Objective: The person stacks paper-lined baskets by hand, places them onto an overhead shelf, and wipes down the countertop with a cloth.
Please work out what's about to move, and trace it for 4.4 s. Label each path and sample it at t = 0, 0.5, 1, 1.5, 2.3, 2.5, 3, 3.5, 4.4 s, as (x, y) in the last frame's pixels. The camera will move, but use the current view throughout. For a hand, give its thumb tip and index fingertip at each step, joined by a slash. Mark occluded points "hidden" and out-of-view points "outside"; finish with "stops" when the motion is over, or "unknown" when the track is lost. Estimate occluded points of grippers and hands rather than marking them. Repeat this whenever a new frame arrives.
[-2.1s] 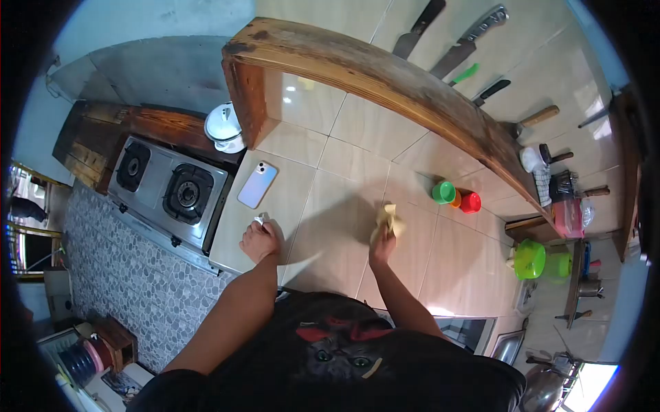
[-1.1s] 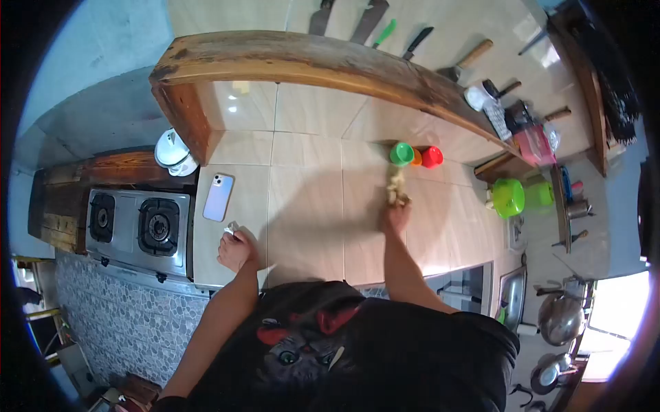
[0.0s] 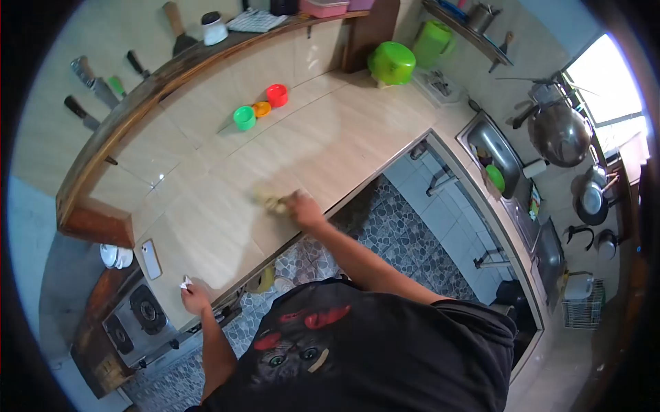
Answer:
yellow cleaning cloth: (271, 202) (416, 233) (429, 232) (452, 149) (378, 159) (347, 91) (316, 188) (330, 144) (277, 309)
crumpled white paper scrap: (186, 282) (304, 233) (329, 176) (337, 163) (324, 183) (343, 241) (349, 255) (338, 308) (292, 331)
left hand: (188, 283)/(187, 285) (305, 235)/(305, 237) (327, 177)/(328, 173) (337, 164)/(334, 162) (330, 183)/(326, 188) (342, 237)/(344, 238) (348, 256)/(348, 251) (339, 308)/(338, 302) (295, 330)/(293, 325)
right hand: (293, 213)/(284, 204) (418, 221)/(416, 226) (438, 225)/(431, 223) (467, 150)/(459, 144) (374, 152)/(375, 161) (346, 88)/(344, 93) (336, 194)/(329, 192) (328, 138)/(321, 142) (272, 305)/(270, 303)

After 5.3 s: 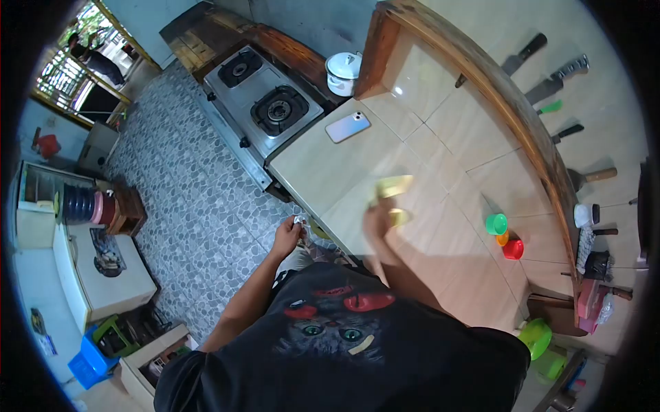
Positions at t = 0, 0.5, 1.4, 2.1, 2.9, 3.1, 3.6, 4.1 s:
yellow cleaning cloth: (391, 196) (313, 143) (416, 244) (384, 228) (399, 297) (355, 341) (220, 314) (284, 397)
crumpled white paper scrap: (299, 220) (246, 166) (317, 152) (361, 191) (399, 276) (402, 284) (378, 365) outside
left hand: (298, 223)/(303, 225) (247, 166)/(252, 169) (316, 155)/(316, 151) (359, 195)/(358, 193) (398, 276)/(399, 272) (397, 287)/(397, 283) (378, 370)/(375, 362) outside
right hand: (372, 207)/(379, 198) (308, 148)/(309, 141) (410, 253)/(416, 257) (380, 255)/(388, 244) (375, 306)/(382, 302) (341, 335)/(341, 334) (227, 325)/(225, 323) (285, 398)/(283, 395)

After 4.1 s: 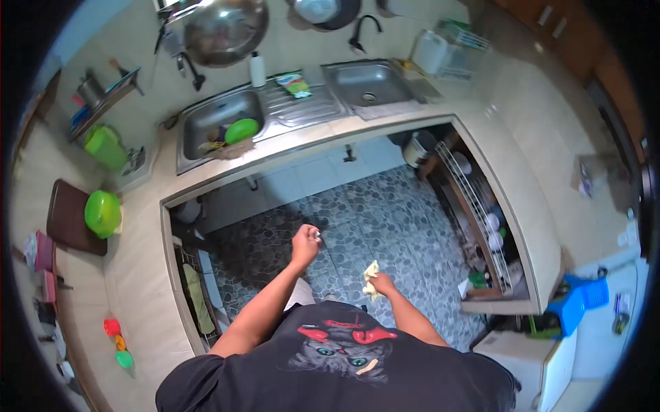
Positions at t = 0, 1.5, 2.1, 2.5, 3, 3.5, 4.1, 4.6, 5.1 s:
yellow cleaning cloth: (370, 278) (237, 167) (216, 282) (222, 347) (184, 385) (170, 392) (153, 405) outside outside
left hand: (313, 229)/(315, 231) (233, 182)/(231, 183) (205, 296)/(204, 306) (229, 372)/(235, 384) (183, 411)/outside outside outside outside unknown
right hand: (368, 280)/(370, 279) (220, 151)/(223, 170) (197, 262)/(203, 271) (206, 331)/(196, 333) (160, 369)/(158, 368) (189, 398)/(174, 400) (153, 406)/(150, 402) outside outside

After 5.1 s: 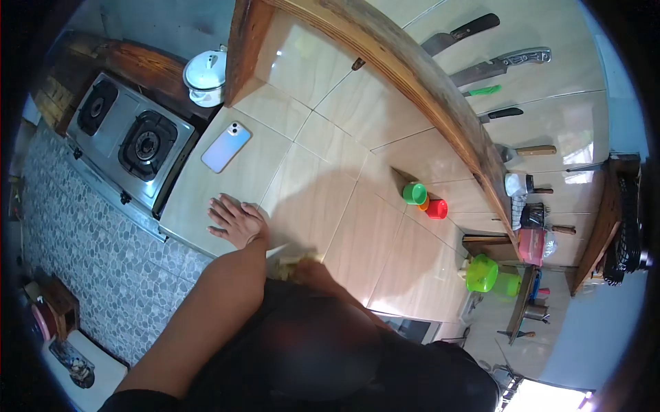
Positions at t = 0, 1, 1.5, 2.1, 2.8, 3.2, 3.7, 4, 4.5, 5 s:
yellow cleaning cloth: (289, 268) (312, 134) (292, 284) (361, 154) (321, 247) (376, 161) (323, 254) (353, 283) (388, 217) (363, 271)
right hand: (293, 270)/(292, 264) (300, 157)/(300, 148) (302, 283)/(297, 278) (353, 161)/(360, 153) (337, 252)/(333, 249) (373, 170)/(382, 165) (318, 271)/(324, 263) (361, 281)/(363, 278) (374, 233)/(380, 227) (365, 288)/(368, 285)

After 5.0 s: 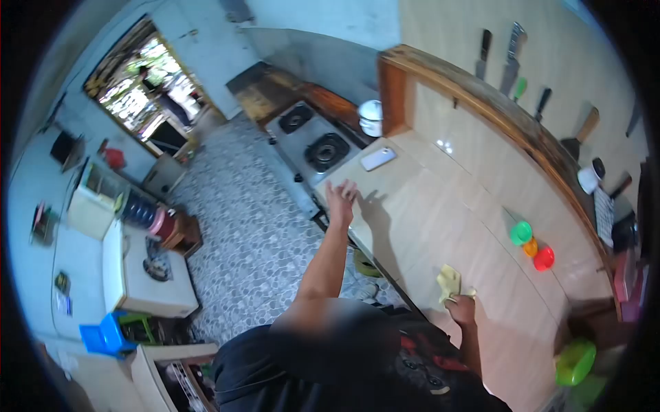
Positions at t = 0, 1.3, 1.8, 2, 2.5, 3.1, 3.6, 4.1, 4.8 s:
yellow cleaning cloth: (451, 284) (436, 183) (424, 146) (426, 148) (389, 176) (372, 155) (371, 187) (439, 228) (420, 150)
lavender smartphone: (377, 159) (377, 159) (377, 159) (377, 159) (382, 157) (329, 164) (340, 164) (352, 157) (361, 149)
left hand: (335, 183)/(336, 180) (373, 177)/(388, 184) (375, 178)/(389, 187) (376, 182)/(388, 191) (378, 160)/(373, 140) (330, 156)/(330, 161) (333, 152)/(343, 162) (341, 144)/(358, 155) (356, 140)/(368, 148)
right hand: (445, 303)/(450, 304) (446, 181)/(446, 178) (411, 147)/(417, 143) (412, 152)/(417, 148) (392, 173)/(394, 177) (357, 171)/(356, 166) (360, 199)/(362, 191) (418, 220)/(427, 219) (431, 145)/(424, 143)

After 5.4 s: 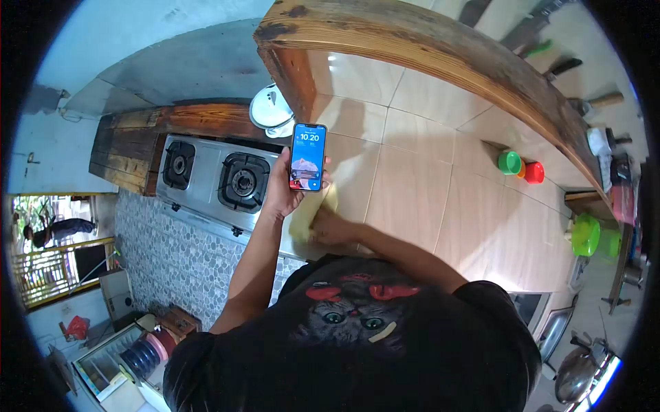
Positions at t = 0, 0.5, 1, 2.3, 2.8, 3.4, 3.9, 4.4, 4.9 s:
yellow cleaning cloth: (309, 214) (404, 225) (466, 186) (433, 292) (488, 177) (477, 166) (462, 305) (524, 202) (509, 224)
lavender smartphone: (307, 157) (317, 178) (320, 147) stops
left hand: (285, 150)/(319, 152) (295, 170)/(329, 173) (329, 159)/(314, 144) (420, 216)/(423, 196) (427, 214)/(430, 191) (428, 213)/(432, 192) (430, 214)/(434, 194) (491, 230)/(494, 211) (492, 230)/(495, 211)
right hand: (316, 237)/(314, 230) (431, 224)/(420, 218) (487, 184)/(476, 170) (461, 298)/(450, 293) (477, 168)/(472, 159) (462, 172)/(463, 165) (465, 302)/(466, 298) (522, 202)/(522, 197) (502, 234)/(500, 229)

